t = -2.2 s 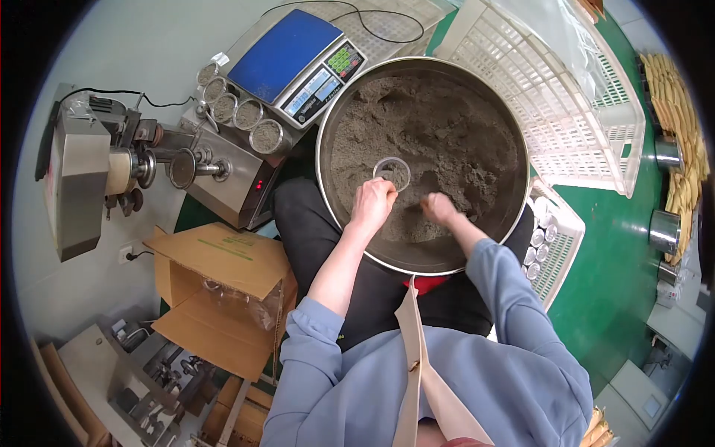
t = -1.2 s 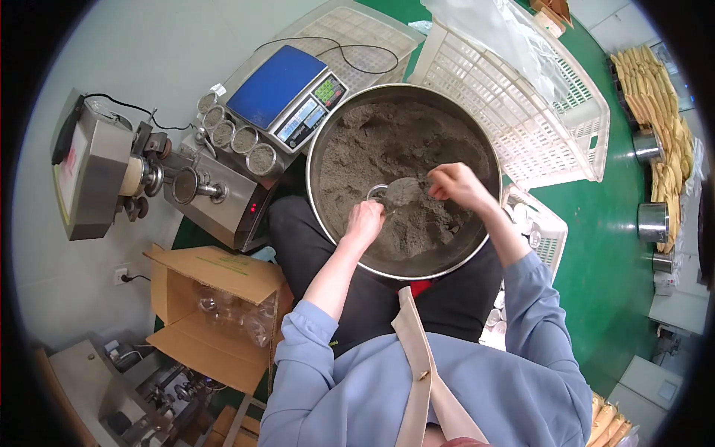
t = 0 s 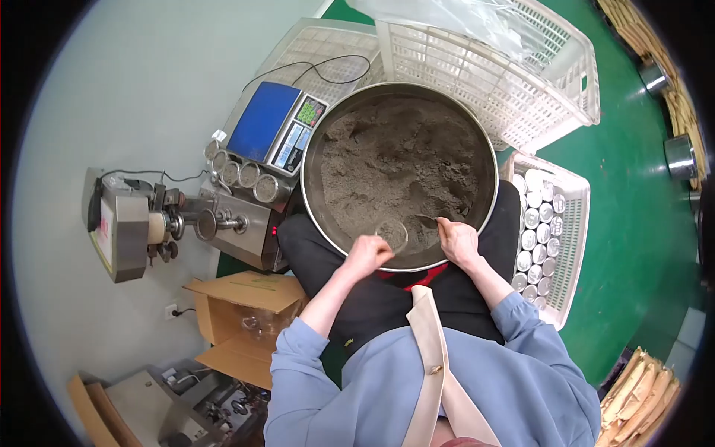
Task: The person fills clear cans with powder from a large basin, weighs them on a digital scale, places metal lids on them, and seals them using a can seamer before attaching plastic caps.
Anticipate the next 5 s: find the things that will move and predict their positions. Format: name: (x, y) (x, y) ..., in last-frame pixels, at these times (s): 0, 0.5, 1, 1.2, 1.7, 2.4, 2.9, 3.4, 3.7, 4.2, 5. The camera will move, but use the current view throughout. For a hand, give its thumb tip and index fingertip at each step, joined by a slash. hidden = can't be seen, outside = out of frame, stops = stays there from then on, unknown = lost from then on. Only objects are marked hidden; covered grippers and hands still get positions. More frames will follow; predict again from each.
clear plastic can: (391, 236) (386, 229) (377, 218) (388, 250) (376, 236) (267, 133) (253, 128) stops
metal scoop: (426, 220) (428, 221) (430, 220) (431, 220) (432, 220) (430, 220) (429, 225) (374, 213) (385, 220) (396, 189) (310, 133)
left hand: (390, 255)/(387, 252) (388, 250)/(384, 248) (379, 241)/(376, 239) (382, 262)/(379, 259) (380, 262)/(377, 259) (272, 140)/(268, 141) (315, 169)/(293, 149) (351, 218)/(345, 211) (345, 213)/(341, 210) (346, 215)/(341, 206) (348, 217)/(337, 202)
right hand: (440, 227)/(440, 221) (441, 226)/(444, 227) (442, 227)/(446, 230) (442, 227)/(444, 227) (442, 228)/(446, 231) (442, 226)/(443, 224) (440, 228)/(442, 228) (385, 207)/(384, 209) (388, 204)/(386, 208) (414, 172)/(409, 179) (345, 106)/(339, 114)

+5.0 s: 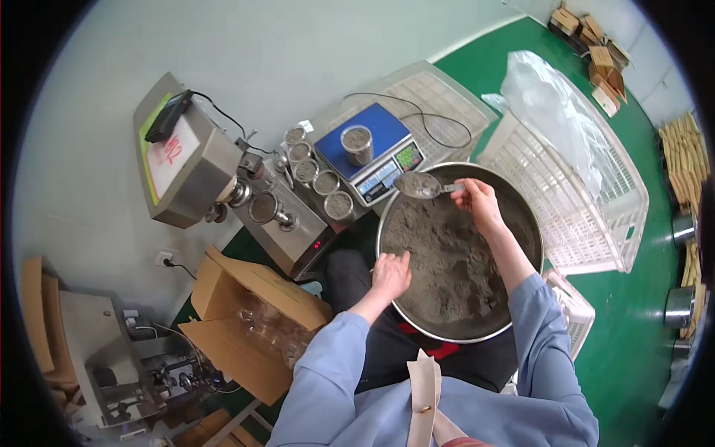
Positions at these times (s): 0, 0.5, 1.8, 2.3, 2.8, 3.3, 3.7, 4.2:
metal scoop: (422, 186) (358, 131) (456, 261) (436, 241) (405, 153) (359, 132) (380, 122) (393, 122)
left hand: (409, 271)/(405, 254) (411, 269)/(403, 267) stops
right hand: (465, 180)/(455, 182) (376, 128)/(376, 127) (466, 248)/(462, 248) (464, 233)/(457, 235) (449, 144)/(438, 147) (371, 119)/(375, 121) (408, 106)/(403, 111) (424, 110)/(417, 115)

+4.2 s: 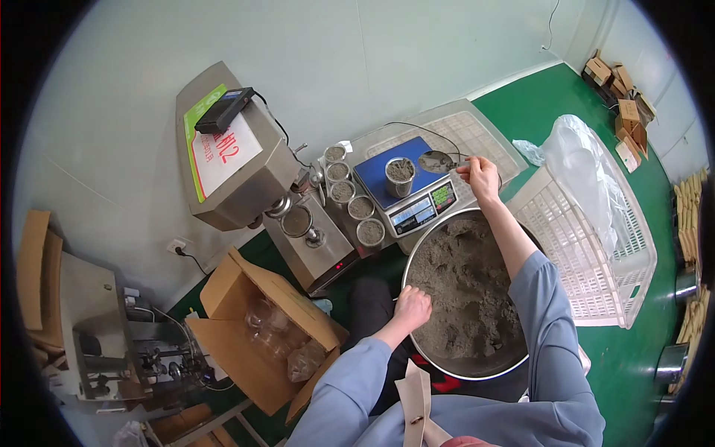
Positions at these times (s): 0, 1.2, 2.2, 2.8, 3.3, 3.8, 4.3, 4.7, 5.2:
metal scoop: (439, 162) (523, 248) (528, 287) (520, 280) (498, 203) (412, 165) (431, 170) (498, 224) (508, 272)
left hand: (430, 304)/(423, 306) (430, 306)/(423, 306) (470, 321)/(477, 316) (440, 328)/(433, 323) (436, 326)/(430, 324) (437, 323)/(430, 324) (437, 324)/(430, 324) (437, 325)/(429, 324) (439, 324)/(434, 314)
right hand: (472, 156)/(463, 160) (534, 234)/(533, 236) (493, 330)/(502, 315) (525, 276)/(527, 278) (526, 199)/(521, 201) (427, 149)/(428, 152) (463, 165)/(455, 166) (524, 212)/(519, 213) (507, 286)/(519, 267)

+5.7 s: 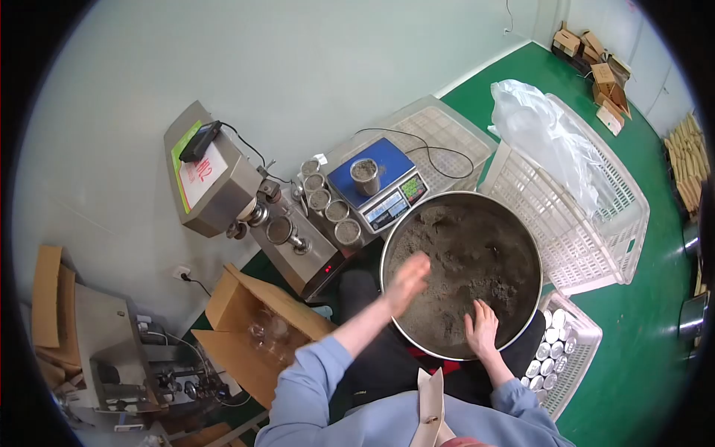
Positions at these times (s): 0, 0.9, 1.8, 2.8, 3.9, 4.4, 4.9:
clear plastic can: (365, 175) (397, 195) (475, 335) (464, 328) (464, 325) (468, 310) (471, 312)
left hand: (419, 259)/(419, 250) (412, 206)/(387, 177) (490, 342)/(500, 332) (456, 307)/(477, 311) (449, 305)/(467, 303) (453, 300)/(475, 296) (456, 301)/(478, 296)
right hand: (464, 320)/(471, 304) (451, 337)/(468, 316) (464, 338)/(488, 318) (459, 343)/(484, 311) (477, 299)/(457, 307) (455, 330)/(495, 289) (460, 327)/(494, 294)

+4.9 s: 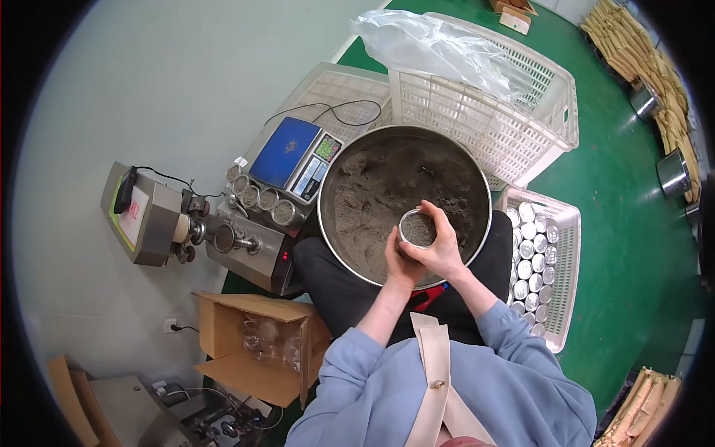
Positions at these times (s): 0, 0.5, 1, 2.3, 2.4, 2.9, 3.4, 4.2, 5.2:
clear plastic can: (417, 231) (420, 233) (425, 233) (422, 248) (423, 246) (431, 229) (423, 240) (424, 240) (414, 251)
left hand: (395, 227)/(416, 214) (402, 224)/(421, 216) (406, 226)/(426, 218) (410, 232)/(431, 230) (408, 232)/(428, 229) (425, 254)/(388, 220) (442, 254)/(405, 205) (442, 262)/(395, 212) (394, 241)/(417, 233)
right hand: (405, 247)/(424, 201) (408, 250)/(429, 201) (414, 249)/(435, 203) (424, 274)/(432, 220) (421, 271)/(429, 221) (423, 252)/(434, 211) (426, 271)/(424, 227) (430, 277)/(440, 210) (408, 264)/(412, 227)

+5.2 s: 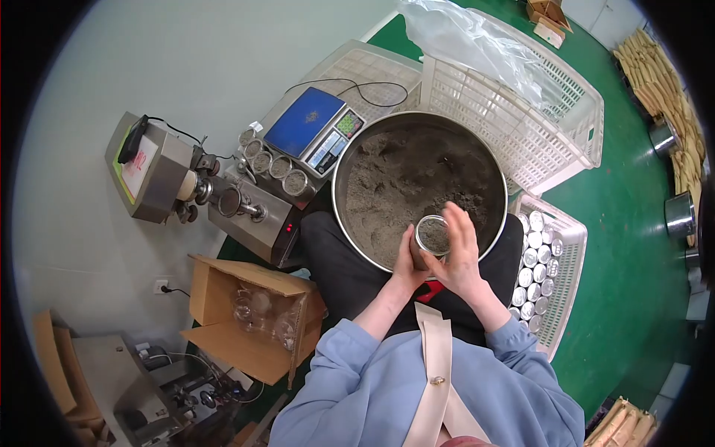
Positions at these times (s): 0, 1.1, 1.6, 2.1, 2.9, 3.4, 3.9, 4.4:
clear plastic can: (431, 239) (423, 240) (451, 209) (432, 217) (422, 225) (426, 230) stops
left hand: (410, 226)/(434, 222) (403, 227)/(425, 220) (405, 248)/(426, 255) (239, 309)/(236, 308) (290, 329)/(291, 326) (296, 313)/(294, 313) (290, 322)/(289, 322) (289, 322)/(287, 322)
right hand: (425, 252)/(437, 214) (415, 259)/(431, 216) (435, 231)/(454, 202) (422, 236)/(438, 207) (411, 244)/(426, 214) (415, 253)/(431, 222) stops

